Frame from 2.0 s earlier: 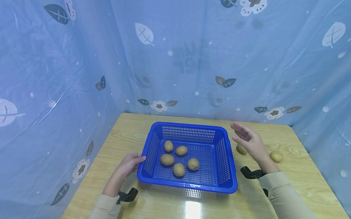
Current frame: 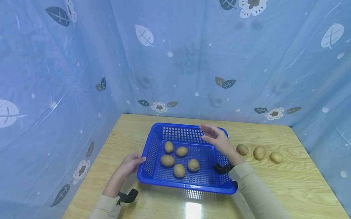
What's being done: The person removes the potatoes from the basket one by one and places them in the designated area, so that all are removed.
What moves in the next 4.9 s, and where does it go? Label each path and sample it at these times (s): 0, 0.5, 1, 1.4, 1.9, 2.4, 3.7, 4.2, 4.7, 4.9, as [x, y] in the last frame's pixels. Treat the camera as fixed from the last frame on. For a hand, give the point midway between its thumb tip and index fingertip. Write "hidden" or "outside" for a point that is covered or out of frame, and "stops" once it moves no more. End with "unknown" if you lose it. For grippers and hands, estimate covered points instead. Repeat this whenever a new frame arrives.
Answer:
right hand: [203, 131] [197, 131] [193, 139] [192, 145] [193, 153] [194, 158] [193, 166] stops

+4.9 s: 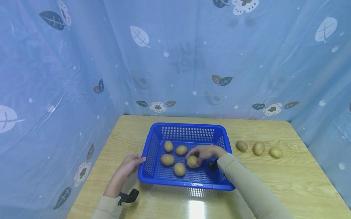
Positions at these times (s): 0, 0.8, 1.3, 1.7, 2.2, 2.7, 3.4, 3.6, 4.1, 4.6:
round brown potato: [192, 162] [195, 146] [202, 141] [210, 135] [224, 132] [237, 132] [250, 134] [255, 136] [263, 142] [274, 143]
right hand: [193, 164] [193, 148] [201, 142] [209, 136] [223, 133] [235, 130] [250, 132] [256, 135] [264, 139] [275, 140]

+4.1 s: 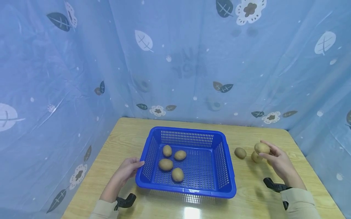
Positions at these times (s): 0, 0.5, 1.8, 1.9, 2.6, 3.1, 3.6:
round brown potato: [262, 149] [273, 151] [289, 156] [290, 157] [291, 161] stops
right hand: [263, 147] [274, 148] [291, 154] [291, 155] [292, 159] stops

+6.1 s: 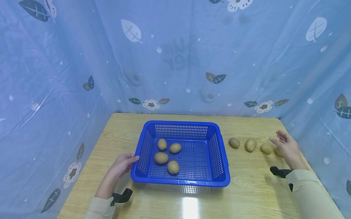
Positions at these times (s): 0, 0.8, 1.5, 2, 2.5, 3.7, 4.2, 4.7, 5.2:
right hand: [277, 134] [261, 126] [244, 126] [225, 126] [205, 126] [181, 127] [179, 134] [178, 140] [179, 144]

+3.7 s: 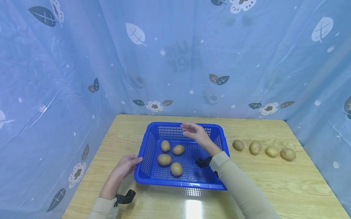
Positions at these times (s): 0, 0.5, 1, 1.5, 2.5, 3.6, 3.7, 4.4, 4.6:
oval yellow-brown potato: [178, 150] [178, 150] [178, 150] [178, 150] [179, 149] [179, 145] [180, 144] [183, 134] [184, 132]
right hand: [184, 129] [182, 135] [181, 141] [182, 146] [179, 151] [179, 147] [179, 145] [182, 135] [184, 131]

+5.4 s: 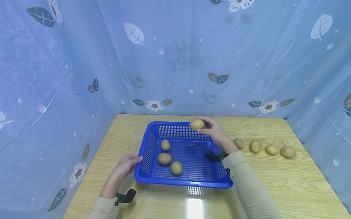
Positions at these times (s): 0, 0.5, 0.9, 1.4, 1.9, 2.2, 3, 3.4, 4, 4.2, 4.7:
oval yellow-brown potato: [197, 125] [212, 121] [225, 122] [242, 131] [244, 147] [240, 154] [239, 159] stops
right hand: [198, 125] [214, 121] [226, 121] [243, 130] [246, 146] [241, 153] [240, 158] [241, 159] [241, 159] [244, 158] [249, 153]

